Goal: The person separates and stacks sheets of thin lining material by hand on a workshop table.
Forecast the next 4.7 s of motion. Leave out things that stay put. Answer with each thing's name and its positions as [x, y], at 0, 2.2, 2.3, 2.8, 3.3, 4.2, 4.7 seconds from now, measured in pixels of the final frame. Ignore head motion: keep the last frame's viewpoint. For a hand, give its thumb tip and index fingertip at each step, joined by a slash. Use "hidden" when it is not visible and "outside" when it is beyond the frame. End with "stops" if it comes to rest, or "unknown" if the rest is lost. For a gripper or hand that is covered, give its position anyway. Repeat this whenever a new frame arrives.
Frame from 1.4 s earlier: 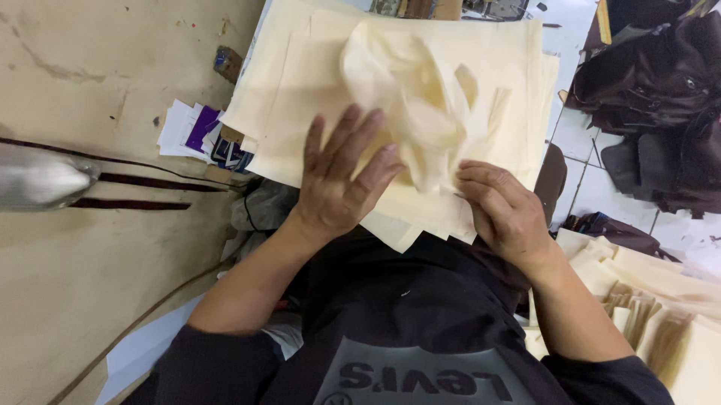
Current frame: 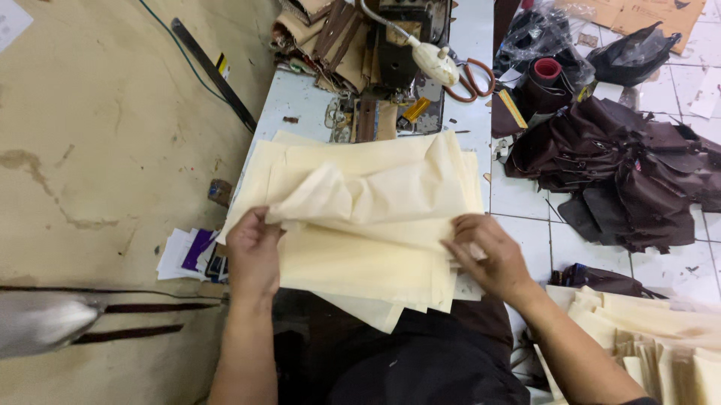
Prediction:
cream lining sheet: [366, 197] [439, 161] [433, 165] [381, 197] [368, 216] [432, 236] [408, 215]
left hand: [281, 213]/[284, 208] [272, 148]/[271, 133] [251, 144]/[242, 127] [257, 177]/[244, 169] [284, 235]/[251, 213] [350, 227]/[326, 233] [294, 160]/[300, 154]
right hand: [449, 243]/[456, 245] [539, 134]/[513, 117] [521, 136]/[499, 121] [465, 149]/[463, 142] [437, 230]/[431, 220] [523, 166]/[531, 196] [487, 189]/[489, 169]

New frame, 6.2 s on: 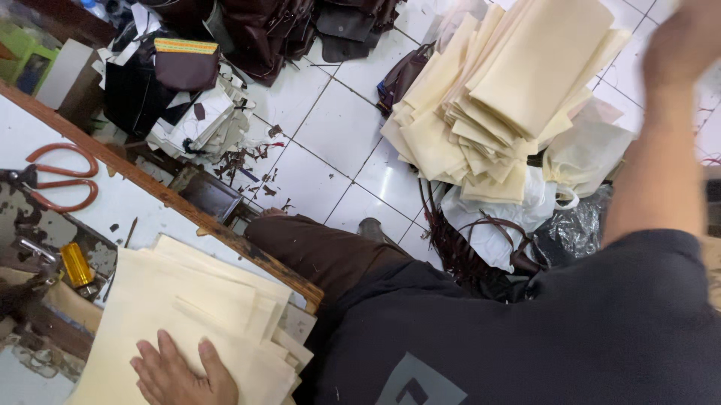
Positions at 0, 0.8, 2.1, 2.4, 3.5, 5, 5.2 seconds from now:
cream lining sheet: [163, 343] [163, 343] [163, 343] [163, 343] outside [133, 332] [140, 333]
left hand: [204, 342]/[159, 334] [202, 345]/[163, 334] [199, 362]/[158, 347] [201, 357]/[158, 347] [170, 363]/[172, 352] outside outside/[111, 402]
right hand: [651, 27]/outside [433, 102]/[433, 82] [215, 298]/[203, 275] [212, 299]/[200, 277] [176, 369]/[153, 357] [176, 374]/[183, 366] [142, 304]/[138, 306]

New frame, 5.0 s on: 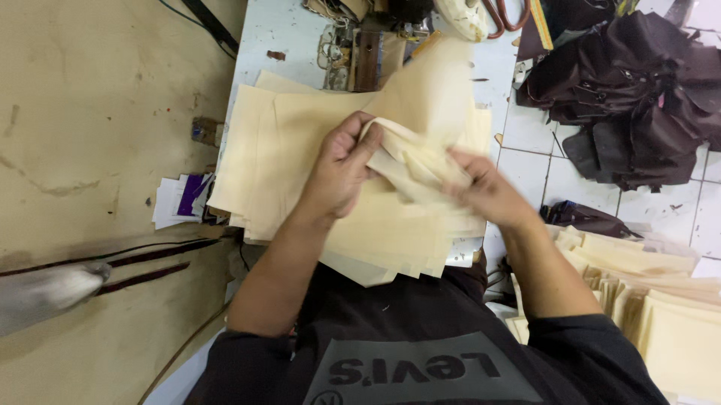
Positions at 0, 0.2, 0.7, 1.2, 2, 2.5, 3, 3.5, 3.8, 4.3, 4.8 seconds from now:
cream lining sheet: [419, 129] [413, 133] [417, 133] [434, 147] [410, 154] [429, 159] [418, 147] [413, 166] [402, 163] [404, 168] [407, 172]
left hand: [378, 128]/[386, 131] [417, 177]/[404, 150] [407, 171]/[384, 144] [421, 182]/[411, 165] [370, 140]/[367, 119] [407, 184]/[404, 146] [406, 169]/[402, 132] [408, 170]/[410, 146] [383, 152]/[386, 135] [407, 175]/[398, 151] [407, 179]/[396, 146]
right hand: [435, 189]/[449, 193] [488, 139]/[473, 133] [463, 154]/[457, 151] [474, 150]/[466, 136] [428, 192]/[427, 159] [466, 136]/[456, 139] [432, 170]/[433, 152] [453, 149]/[449, 160] [439, 163]/[432, 151] [440, 156]/[436, 160] [439, 145]/[436, 154]

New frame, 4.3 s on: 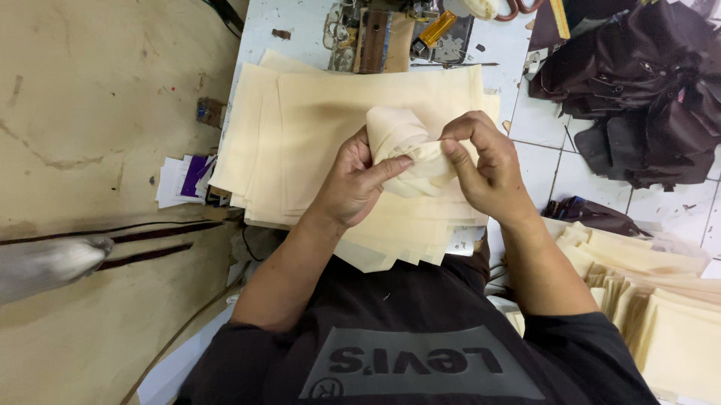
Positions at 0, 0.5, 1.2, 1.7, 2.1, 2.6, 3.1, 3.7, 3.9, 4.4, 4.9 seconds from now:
cream lining sheet: [408, 152] [411, 155] [411, 157] [405, 159] [400, 153] [405, 151] [380, 113] [383, 140] [380, 144] [375, 140] [382, 144]
left hand: [410, 158]/[402, 134] [410, 162]/[400, 128] [421, 180]/[410, 135] [400, 164]/[391, 126] [407, 160]/[388, 122] [409, 156]/[387, 119] [274, 100]/[262, 109] [367, 135]/[318, 101] [337, 134]/[340, 99] [279, 109]/[281, 97] [312, 116]/[310, 114]
right hand: [445, 139]/[441, 143] [444, 127]/[440, 136] [443, 137]/[440, 156] [446, 128]/[442, 145] [432, 134]/[429, 147] [442, 123]/[434, 132] [528, 101]/[534, 110] [464, 125]/[462, 114] [429, 119]/[418, 115] [434, 118]/[427, 121] [435, 131]/[434, 131]

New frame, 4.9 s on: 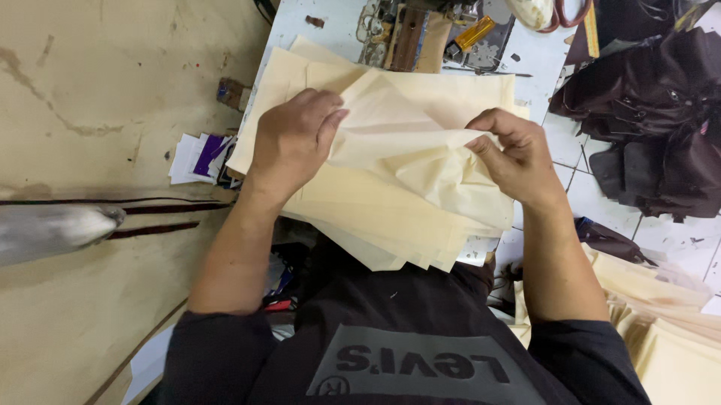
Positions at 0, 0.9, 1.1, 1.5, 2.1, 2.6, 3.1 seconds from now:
cream lining sheet: [411, 144] [430, 145] [430, 136] [426, 131] [433, 128] [426, 132] [412, 133]
left hand: [344, 109]/[342, 106] [408, 157]/[403, 152] [403, 149]/[404, 157] [421, 139]/[423, 150] [444, 136]/[433, 139] [470, 165]/[446, 128] [456, 151]/[448, 150]
right hand: [466, 137]/[465, 136] [466, 98]/[452, 125] [484, 93]/[477, 98] [431, 171]/[441, 152] [476, 165]/[470, 175] [475, 143]/[467, 147] [480, 128]/[467, 144]

